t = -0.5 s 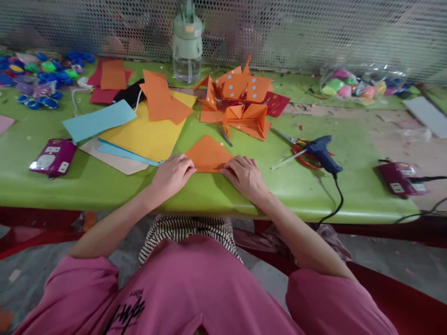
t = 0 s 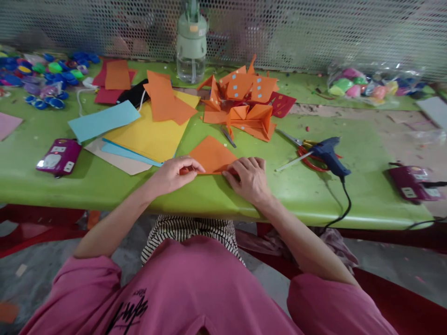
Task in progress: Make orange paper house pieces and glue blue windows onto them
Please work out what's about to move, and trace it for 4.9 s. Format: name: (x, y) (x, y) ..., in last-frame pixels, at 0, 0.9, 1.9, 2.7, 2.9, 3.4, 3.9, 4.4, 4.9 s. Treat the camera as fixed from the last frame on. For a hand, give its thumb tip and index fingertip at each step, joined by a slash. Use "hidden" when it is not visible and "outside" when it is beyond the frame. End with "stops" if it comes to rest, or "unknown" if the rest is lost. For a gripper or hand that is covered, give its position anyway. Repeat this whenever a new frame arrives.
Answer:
black smartphone: (134, 94) (134, 94) (134, 94) (134, 94) (134, 94) (133, 80) (173, 103) (194, 117) (192, 118)
light blue paper rectangle: (105, 121) (105, 121) (105, 121) (105, 121) (105, 121) (105, 121) (124, 142) (159, 157) (162, 162)
left hand: (198, 172)/(202, 171) (208, 173)/(201, 175) (195, 168)/(193, 171) (133, 103)/(129, 95) (138, 109)/(136, 93) (138, 92)/(121, 79) (169, 123)/(153, 98) (186, 134)/(183, 115) (183, 148)/(185, 117)
right hand: (224, 171)/(228, 170) (219, 164)/(222, 173) (227, 168)/(228, 170) (229, 169)/(228, 170) (230, 168)/(229, 169) (230, 168)/(228, 169) (192, 123)/(193, 125) (199, 127)/(199, 117) (205, 125)/(205, 113)

